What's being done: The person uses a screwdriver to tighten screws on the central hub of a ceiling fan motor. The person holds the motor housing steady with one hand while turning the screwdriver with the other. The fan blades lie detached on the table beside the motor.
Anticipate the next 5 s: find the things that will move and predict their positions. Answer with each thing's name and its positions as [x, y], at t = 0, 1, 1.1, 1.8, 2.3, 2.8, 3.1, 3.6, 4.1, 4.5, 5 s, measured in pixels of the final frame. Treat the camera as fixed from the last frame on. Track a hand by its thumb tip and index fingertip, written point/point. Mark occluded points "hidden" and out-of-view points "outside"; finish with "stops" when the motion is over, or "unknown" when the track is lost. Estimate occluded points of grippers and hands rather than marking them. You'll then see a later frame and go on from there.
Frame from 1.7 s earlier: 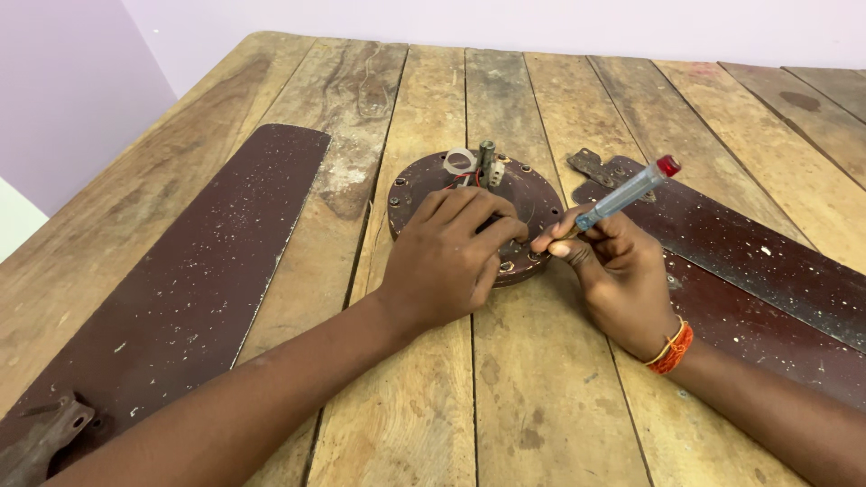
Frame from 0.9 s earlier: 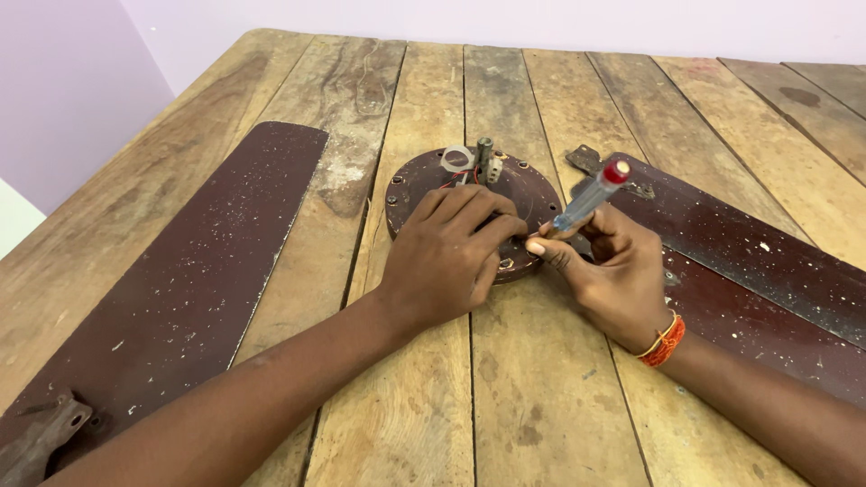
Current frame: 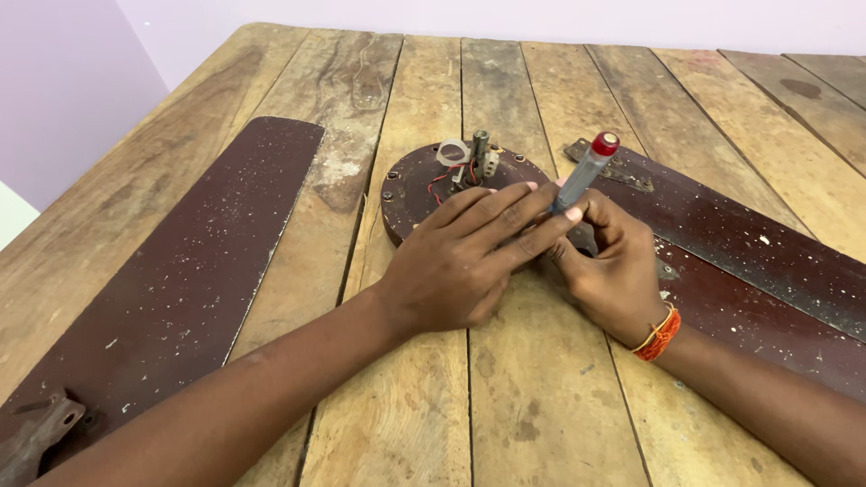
red-capped tester screwdriver: [571, 189] [556, 171] [552, 182] [530, 183] [543, 191] [549, 173] [550, 178] [538, 187] [538, 183] [553, 186] [549, 178]
left hand: [499, 251]/[564, 219] [521, 219]/[527, 163] [538, 221]/[538, 187] [530, 223]/[538, 194] [541, 225]/[537, 203] [538, 215]/[545, 207] [532, 213]/[545, 185] [553, 216]/[540, 201] [544, 226]/[545, 203] [539, 221]/[543, 188] [533, 217]/[546, 192]
right hand: [544, 235]/[553, 226] [534, 233]/[539, 228] [533, 236]/[539, 231] [534, 236]/[534, 225] [533, 238]/[533, 234] [536, 237]/[535, 229] [540, 241]/[529, 221] [538, 245]/[529, 227] [537, 244]/[531, 235] [535, 245]/[539, 247] [541, 241]/[529, 225]

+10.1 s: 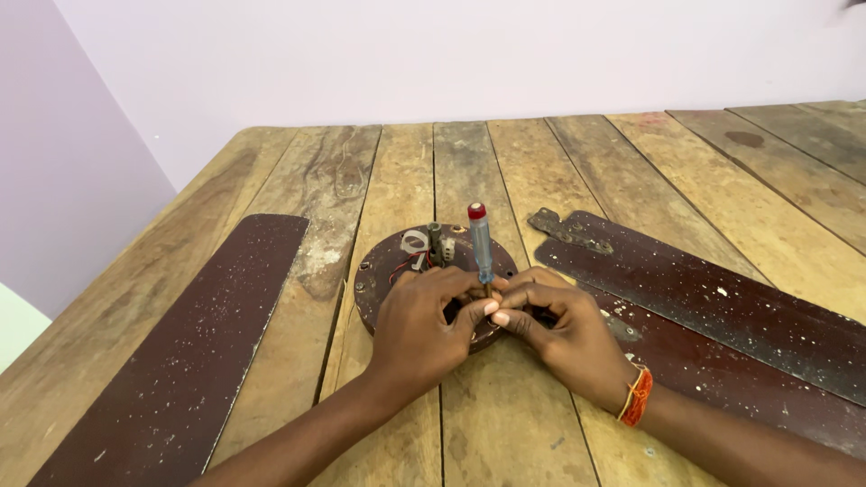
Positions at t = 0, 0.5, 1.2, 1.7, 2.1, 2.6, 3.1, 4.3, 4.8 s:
left hand: [494, 305]/[494, 287] [495, 306]/[497, 288] [486, 305]/[492, 264] [503, 305]/[500, 273] [497, 305]/[497, 277] [491, 303]/[495, 266] [491, 299]/[486, 267] [492, 308]/[498, 286] [495, 309]/[499, 281]

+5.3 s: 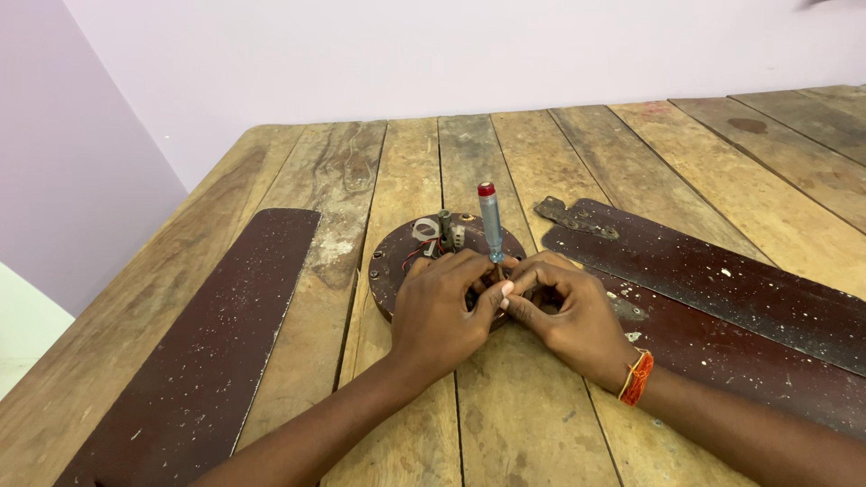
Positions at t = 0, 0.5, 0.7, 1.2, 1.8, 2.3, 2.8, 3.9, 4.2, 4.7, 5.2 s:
left hand: [504, 286]/[493, 271] [502, 286]/[489, 271] [502, 285]/[489, 271] [501, 285]/[489, 273] [505, 284]/[495, 267] [501, 280]/[498, 267] [498, 279]/[499, 254] [507, 281]/[501, 251] [504, 282]/[497, 245] [506, 283]/[499, 249] [508, 284]/[495, 252]

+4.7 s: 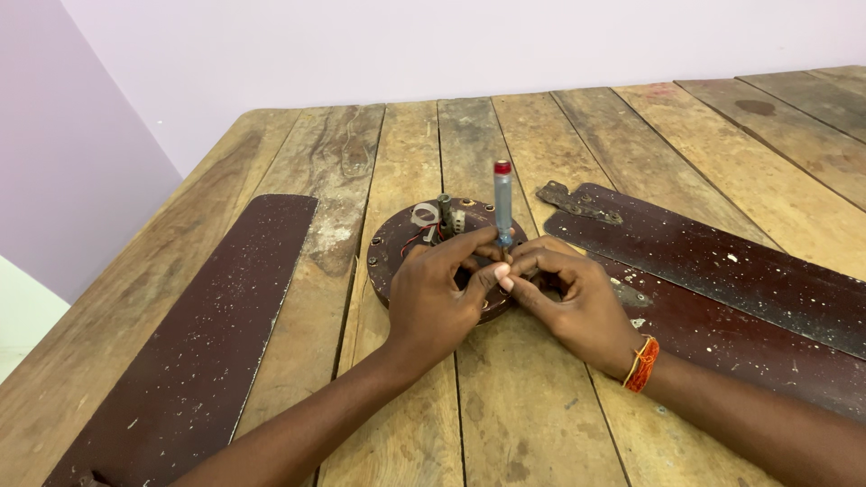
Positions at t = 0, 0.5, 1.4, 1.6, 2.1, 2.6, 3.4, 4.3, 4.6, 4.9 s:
red-capped tester screwdriver: [503, 223] [499, 224] [498, 224] [498, 224] [494, 230] [493, 225] [493, 226] [532, 202] [493, 235] [504, 235]
left hand: [506, 269]/[499, 235] [508, 270]/[495, 238] [505, 270]/[493, 237] [507, 270]/[499, 239] [510, 269]/[508, 240] [506, 263]/[510, 230] [514, 267]/[511, 232] [501, 262]/[506, 230] [512, 271]/[510, 252] [499, 263]/[505, 264]
right hand: [505, 287]/[501, 282] [504, 290]/[505, 289] [506, 286]/[512, 290] [508, 289]/[514, 292] [506, 280]/[520, 296] [503, 286]/[498, 280] [505, 286]/[497, 276] [517, 265]/[510, 262] [503, 287]/[502, 286] [538, 264]/[526, 231]

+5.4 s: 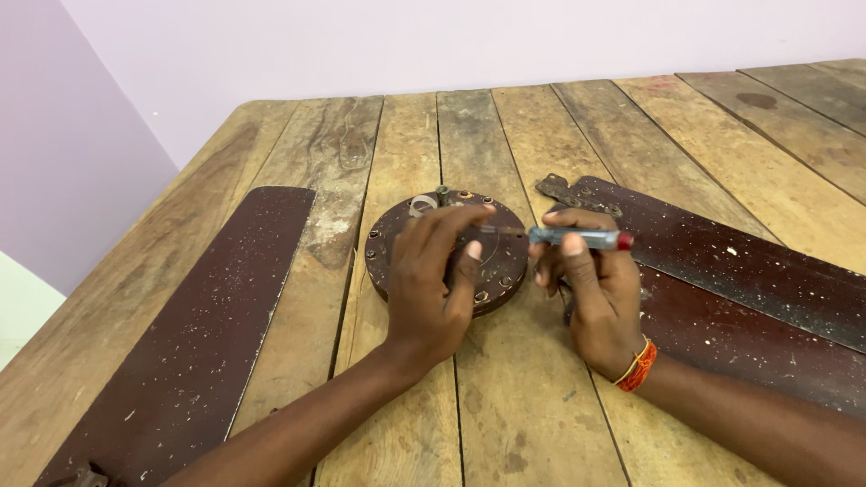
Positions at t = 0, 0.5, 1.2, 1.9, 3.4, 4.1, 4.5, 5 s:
red-capped tester screwdriver: [552, 235] [529, 241] [521, 248] [510, 255] [519, 253] stops
left hand: [474, 247]/[486, 212] [451, 245]/[430, 185] [438, 240]/[431, 186] [448, 232]/[447, 178] stops
right hand: [573, 241]/[552, 223] [532, 253]/[523, 226] [529, 258]/[514, 233] [514, 273]/[504, 245] [518, 258]/[515, 238] stops

